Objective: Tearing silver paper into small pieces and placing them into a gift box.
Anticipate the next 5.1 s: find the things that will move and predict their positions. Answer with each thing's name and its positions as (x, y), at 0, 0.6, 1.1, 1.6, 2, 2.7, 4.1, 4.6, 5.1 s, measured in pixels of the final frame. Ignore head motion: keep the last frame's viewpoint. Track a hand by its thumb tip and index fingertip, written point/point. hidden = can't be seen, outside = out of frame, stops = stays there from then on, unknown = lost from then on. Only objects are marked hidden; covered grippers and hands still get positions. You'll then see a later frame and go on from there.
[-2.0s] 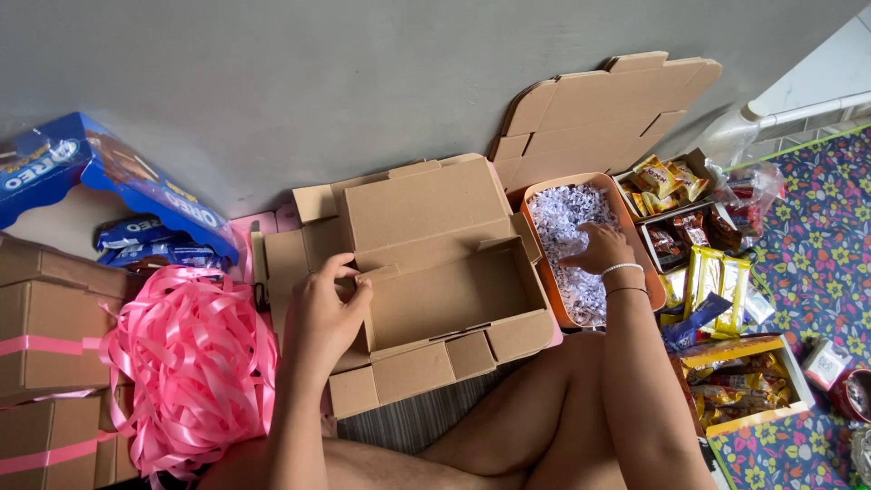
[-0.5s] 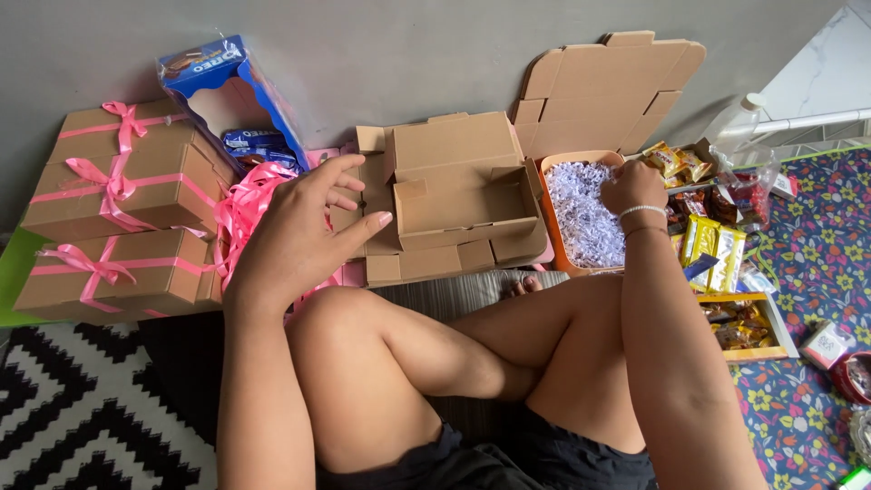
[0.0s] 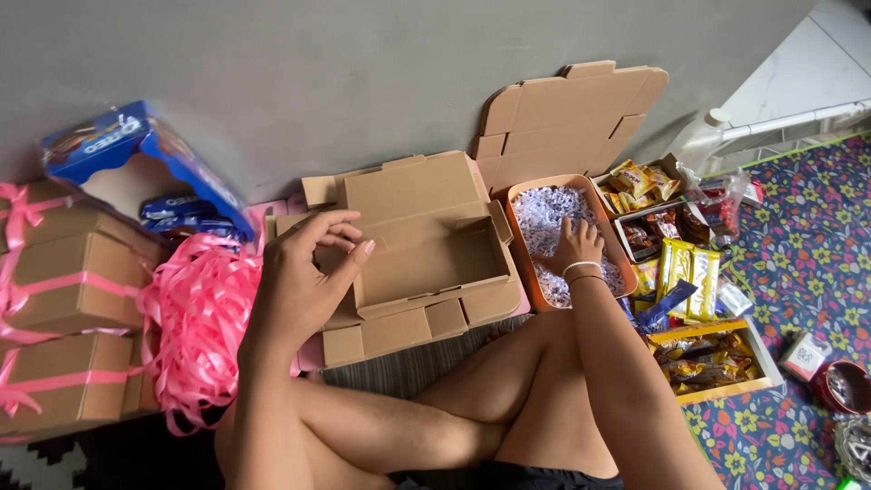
left hand: (369, 249)/(360, 219) (368, 270)/(364, 245) (366, 269)/(368, 254) (369, 267)/(371, 252) (370, 266)/(370, 251) (362, 270)/(359, 253) (363, 274)/(361, 259) stops
right hand: (532, 257)/(567, 219) (525, 248)/(552, 220) (530, 242)/(549, 232) (556, 234)/(557, 213) (545, 216)/(567, 213) (556, 240)/(564, 230) (543, 232)/(556, 214) (559, 226)/(563, 213) (559, 217)/(565, 206)

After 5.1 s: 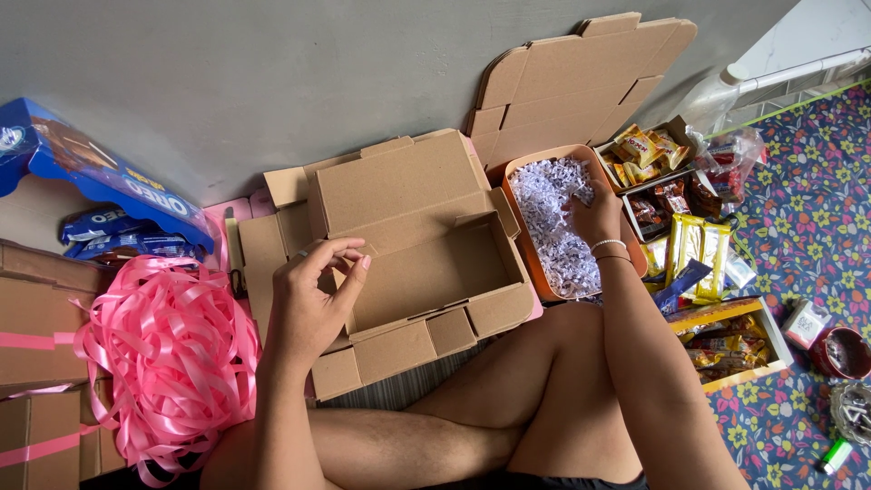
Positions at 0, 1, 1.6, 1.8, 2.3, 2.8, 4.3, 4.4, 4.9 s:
handful of shredded white paper: (582, 192) (614, 180) (543, 151) (468, 175) (665, 153) hidden hidden hidden hidden
left hand: (366, 260)/(365, 246) (365, 256)/(365, 243) (370, 257)/(373, 239) (374, 252)/(374, 238) (391, 251)/(390, 236) (374, 251)/(374, 238) (374, 252)/(375, 242) (381, 253)/(381, 244) (401, 247)/(404, 235)
right hand: (569, 200)/(575, 189) (603, 175)/(598, 186) (539, 113)/(540, 137) (455, 126)/(465, 152) (687, 108)/(678, 123) (550, 203)/(584, 186) (453, 232)/(453, 213) (463, 244)/(454, 209) (525, 204)/(526, 204)

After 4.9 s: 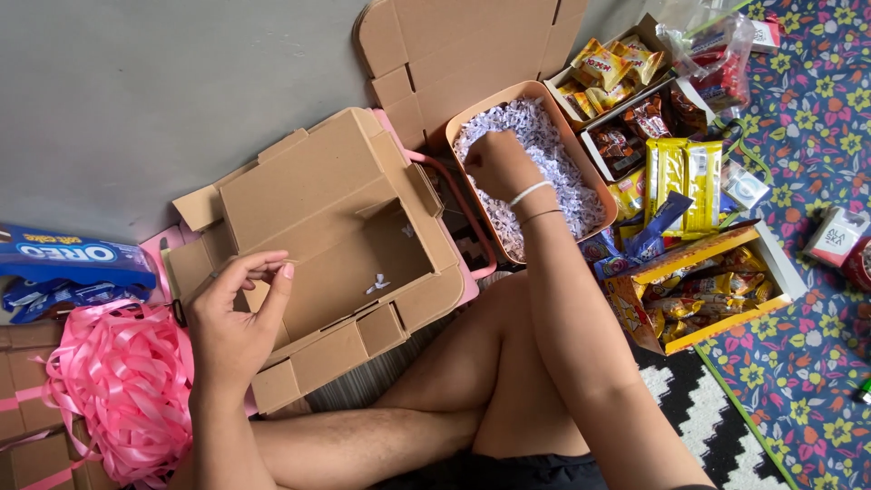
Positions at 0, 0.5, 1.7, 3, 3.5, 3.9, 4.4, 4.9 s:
left hand: (287, 268)/(285, 255) (283, 269)/(282, 258) (265, 266)/(259, 254) (251, 287)/(244, 271) (270, 280)/(267, 270) (422, 371)/(422, 372) (401, 342)/(398, 343) (404, 352)/(405, 348)
right hand: (468, 172)/(469, 172) (435, 199)/(436, 206) (451, 216)/(453, 218) (421, 144)/(426, 147) (416, 178)/(421, 174) (458, 219)/(462, 214) (440, 243)/(441, 239) (448, 244)/(442, 247)

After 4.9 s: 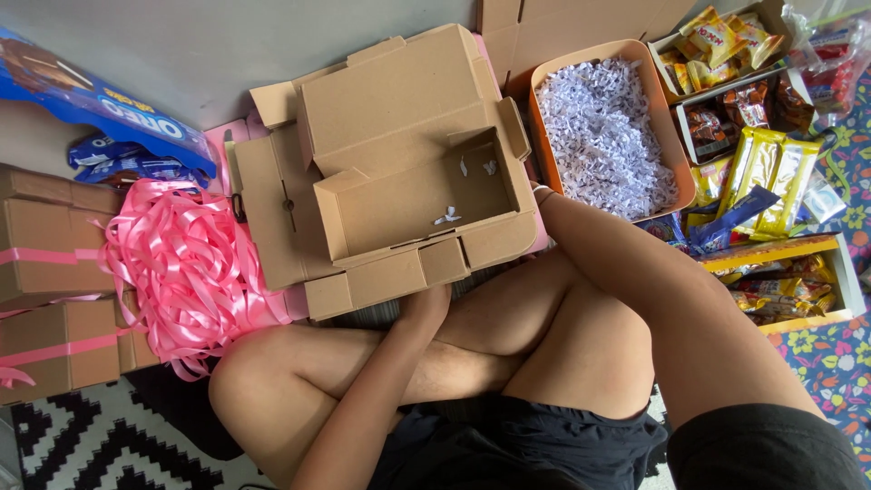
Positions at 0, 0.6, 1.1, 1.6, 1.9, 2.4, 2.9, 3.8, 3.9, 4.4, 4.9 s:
handful of shredded white paper: hidden hidden hidden hidden hidden hidden (638, 97) (697, 65) (697, 67) (741, 34) (721, 65)
left hand: (445, 299)/(447, 296) (444, 245)/(455, 241) (428, 185)/(434, 159) (438, 418)/(433, 424) (390, 356)/(390, 356) (394, 312)/(393, 305) (393, 158)/(393, 151) (390, 164)/(393, 161) (391, 163)/(393, 162) (401, 157)/(403, 154) (406, 160)/(408, 157)
right hand: (506, 203)/(496, 205) (520, 186)/(522, 182) (485, 132)/(484, 121) (492, 41)/(496, 35) (550, 119)/(570, 99) (581, 147)/(605, 109) (608, 127)/(627, 122) (673, 52)/(675, 65) (671, 53)/(671, 66) outside/(724, 21) (750, 22)/(748, 48)

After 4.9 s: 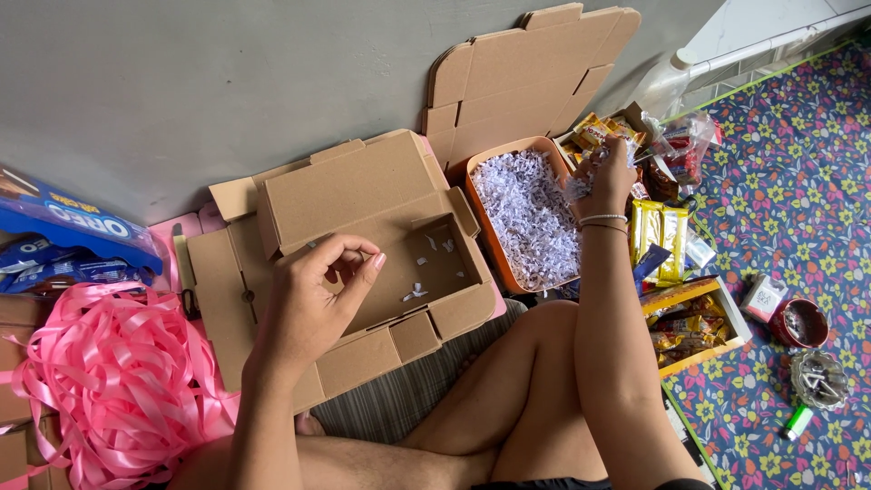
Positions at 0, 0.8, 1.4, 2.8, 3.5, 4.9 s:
handful of shredded white paper: (599, 163) (575, 161) (595, 147) (449, 194) (440, 202) (442, 202)
left hand: (378, 258)/(379, 255) (374, 262)/(376, 260) (380, 265)/(381, 261) (348, 253)/(353, 247) (358, 282)/(345, 232) (340, 271)/(345, 266)
right hand: (612, 135)/(614, 152) (554, 143)/(551, 163) (597, 125)/(590, 142) (447, 134)/(455, 158) (440, 146)/(451, 169) (446, 147)/(451, 169)

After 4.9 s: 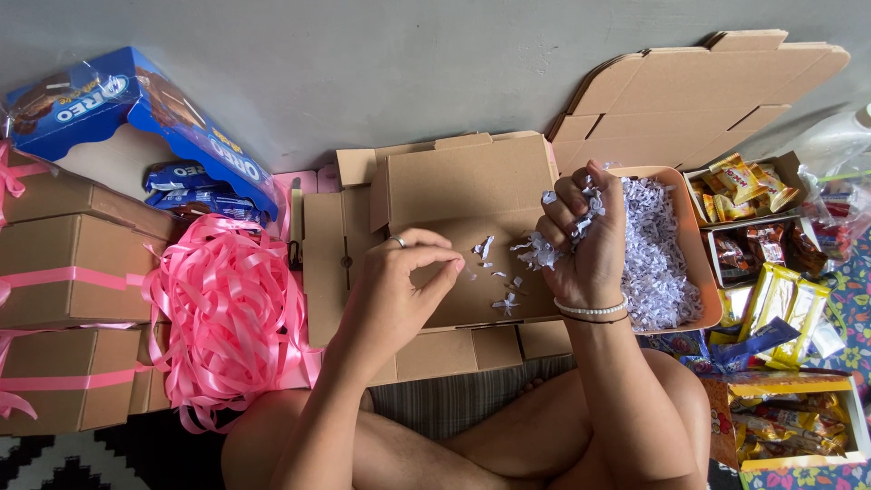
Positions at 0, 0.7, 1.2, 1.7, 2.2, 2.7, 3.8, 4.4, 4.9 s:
handful of shredded white paper: (574, 220) (571, 222) (573, 226) (575, 226) (601, 220) (580, 223) (596, 221) (564, 232) (602, 220)
left hand: (456, 266)/(461, 262) (461, 272)/(469, 267) (510, 283)/(520, 279) (507, 272)/(518, 268) (428, 237)/(441, 229) (485, 280)/(468, 225) (443, 267)/(442, 244) (526, 301)/(525, 247) (431, 245)/(437, 225)
right hand: (597, 163)/(595, 188) (591, 163)/(589, 190) (590, 168)/(590, 189) (594, 164)/(594, 188) (623, 158)/(625, 182) (601, 164)/(600, 186) (616, 162)/(615, 186) (581, 174)/(581, 196) (628, 160)/(626, 183)

